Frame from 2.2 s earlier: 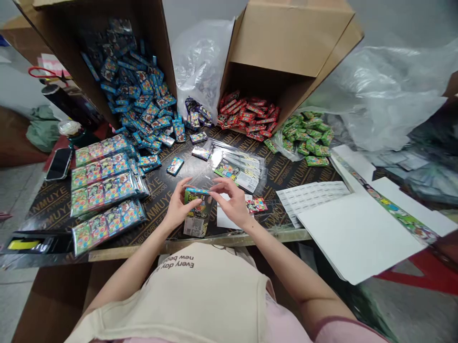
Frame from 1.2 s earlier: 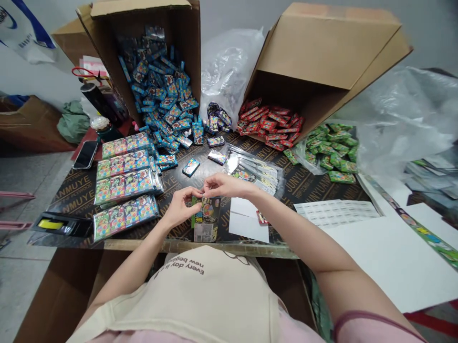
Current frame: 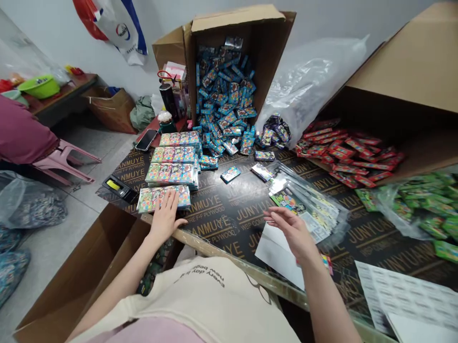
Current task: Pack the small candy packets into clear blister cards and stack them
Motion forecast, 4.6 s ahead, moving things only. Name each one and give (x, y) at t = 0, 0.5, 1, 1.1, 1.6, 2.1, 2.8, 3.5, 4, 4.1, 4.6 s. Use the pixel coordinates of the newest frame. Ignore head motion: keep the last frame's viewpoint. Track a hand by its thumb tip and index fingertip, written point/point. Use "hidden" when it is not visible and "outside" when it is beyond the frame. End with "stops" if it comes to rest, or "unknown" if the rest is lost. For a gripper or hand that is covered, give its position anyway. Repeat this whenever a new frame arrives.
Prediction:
clear sleeve with green printed card: (297, 212) (297, 212) (303, 203) (306, 202) (238, 210) (246, 217) (250, 220) (249, 219) (256, 209) (258, 211) (253, 226)
left hand: (186, 213)/(181, 192) (218, 238)/(223, 215) (219, 235)/(223, 216) (228, 231)/(231, 213) (243, 194)/(256, 199) (254, 226)/(260, 208) (248, 204)/(235, 217) (251, 213)/(237, 217) (248, 219)/(242, 215) (247, 219)/(242, 215) (248, 192)/(252, 201)
right hand: (272, 212)/(270, 209) (283, 221)/(284, 215) (307, 218)/(301, 205) (311, 213)/(303, 201) (256, 206)/(258, 189) (255, 214)/(254, 206) (262, 200)/(258, 201) (251, 214)/(249, 209) (255, 225)/(253, 216) (257, 224)/(255, 216) (283, 205)/(262, 204)

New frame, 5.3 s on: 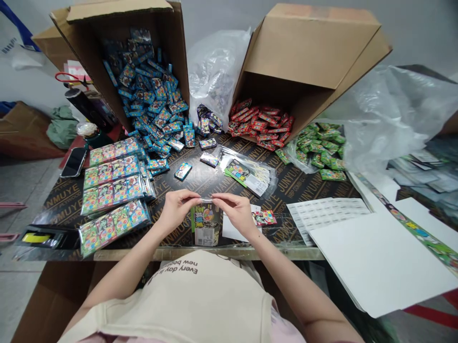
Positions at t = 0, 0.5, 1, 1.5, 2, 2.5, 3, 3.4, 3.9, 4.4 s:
clear sleeve with green printed card: (206, 223) (207, 226) (206, 228) (202, 225) (191, 202) (194, 202) (193, 202) (195, 203) (187, 213) (192, 210)
blue candy packet: (183, 171) (183, 171) (183, 171) (183, 171) (183, 171) (183, 175) (196, 197) (223, 188) (221, 196) (217, 211)
left hand: (202, 199)/(203, 199) (203, 210)/(206, 209) (204, 213)/(203, 213) (191, 206)/(190, 208) (178, 207)/(172, 196) (189, 202)/(183, 190) (193, 188)/(190, 199) (208, 212)/(204, 184) (201, 227)/(203, 195) (200, 222)/(198, 187)
right hand: (213, 200)/(210, 198) (217, 208)/(213, 205) (217, 211)/(214, 211) (214, 219)/(213, 191) (203, 192)/(204, 181) (180, 171)/(178, 175) (200, 213)/(200, 179) (222, 198)/(223, 178) (220, 208)/(221, 186) (216, 223)/(216, 195)

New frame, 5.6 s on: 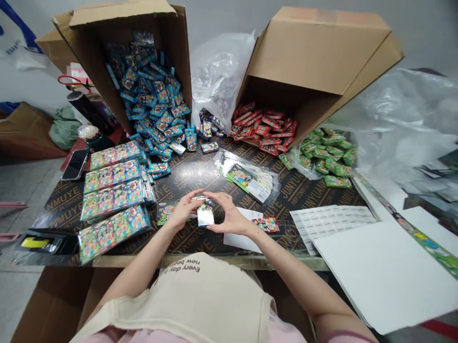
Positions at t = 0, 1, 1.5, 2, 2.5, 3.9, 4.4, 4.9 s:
clear sleeve with green printed card: (179, 212) (189, 210) (189, 211) (188, 210) (185, 215) (193, 214) (200, 230) (191, 214)
red candy packet: hidden hidden hidden (236, 158) (205, 204) (229, 188) (229, 188) (224, 188)
left hand: (204, 200)/(204, 191) (199, 217)/(196, 190) (202, 217)/(202, 197) (203, 218)/(203, 198) (202, 194)/(201, 196) (198, 228)/(195, 192) (205, 247)/(206, 202) (198, 226)/(196, 192)
right hand: (209, 224)/(205, 194) (220, 194)/(220, 179) (250, 136)/(245, 129) (242, 150)/(238, 149) (217, 206)/(212, 199) (216, 220)/(207, 191) (219, 233)/(206, 209) (223, 198)/(223, 176)

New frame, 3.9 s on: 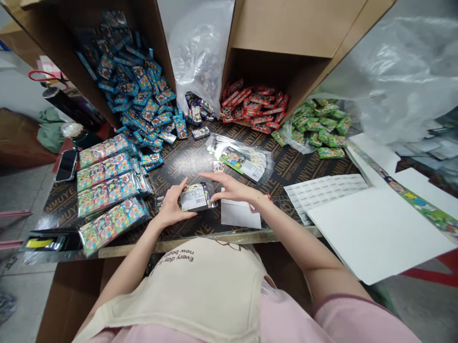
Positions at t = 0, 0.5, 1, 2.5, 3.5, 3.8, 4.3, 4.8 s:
clear sleeve with green printed card: (188, 199) (195, 213) (186, 200) (190, 200) (190, 200) (187, 200) (187, 200) (191, 197)
green candy packet: hidden hidden hidden hidden (331, 163) (244, 171) (203, 209) (222, 185)
left hand: (195, 212)/(187, 178) (202, 228)/(199, 186) (195, 210)/(189, 179) (203, 204)/(200, 185) (202, 205)/(200, 187) (211, 191)/(209, 181) (202, 196)/(201, 195) (195, 210)/(193, 181)
right hand: (210, 203)/(199, 175) (213, 214)/(198, 193) (218, 182)/(215, 160) (298, 133)/(305, 127) (319, 148)/(321, 150) (253, 172)/(255, 167) (209, 222)/(206, 189) (219, 200)/(222, 179)

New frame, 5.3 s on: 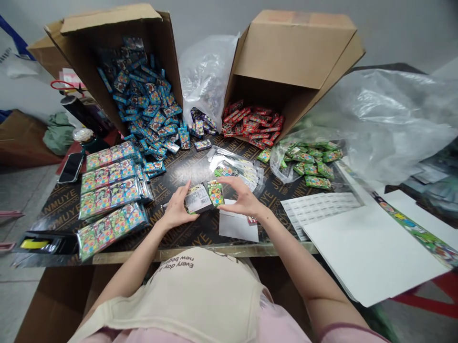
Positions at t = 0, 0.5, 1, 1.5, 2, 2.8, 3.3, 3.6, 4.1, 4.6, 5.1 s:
clear sleeve with green printed card: (192, 200) (193, 191) (203, 216) (204, 216) (205, 219) (201, 217) (204, 208) (210, 211) (209, 220) (202, 221) (206, 220)
green candy packet: (215, 193) (204, 179) hidden hidden hidden (200, 234) hidden hidden hidden hidden hidden
small white sticker sheet: (238, 222) (238, 222) (238, 222) (238, 222) (238, 222) (238, 222) (238, 222) (237, 219) (234, 199) (232, 187) (232, 187)
left hand: (197, 214)/(190, 179) (198, 204)/(186, 175) (189, 193)/(194, 197) (199, 194)/(197, 194) (199, 195)/(200, 196) unknown
right hand: (219, 208)/(217, 183) (215, 190)/(221, 164) (207, 187)/(212, 181) (212, 191)/(211, 189) (209, 193)/(211, 192) (225, 259)/(215, 260) (242, 201)/(238, 198) (247, 203)/(246, 205) (248, 197)/(249, 199) (201, 198)/(206, 200) (212, 188)/(210, 181)

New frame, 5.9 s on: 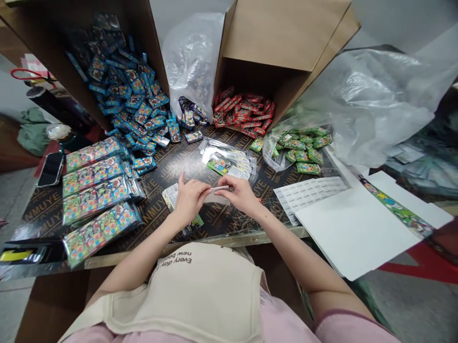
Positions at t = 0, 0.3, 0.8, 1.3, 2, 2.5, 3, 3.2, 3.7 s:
small white sticker sheet: (217, 194) (217, 216) (213, 220) (214, 196) (215, 183) (206, 188) (211, 205) (211, 208) (217, 197)
red candy packet: (259, 201) (259, 201) (259, 201) (259, 201) (259, 201) (259, 201) (254, 202) (253, 202) (249, 203)
left hand: (210, 190)/(212, 188) (209, 191)/(211, 198) (209, 199)/(211, 205) (203, 197)/(209, 197) (204, 198)/(183, 171) (201, 200)/(198, 191) (200, 193)/(198, 200) (201, 194)/(198, 200) (207, 192)/(203, 194)
right hand: (215, 189)/(219, 190) (224, 193)/(218, 192) (223, 196)/(223, 200) (240, 183)/(241, 170) (231, 181)/(250, 163) (219, 198)/(226, 168) (223, 194)/(224, 170) (224, 199)/(226, 173) (250, 202)/(249, 182)

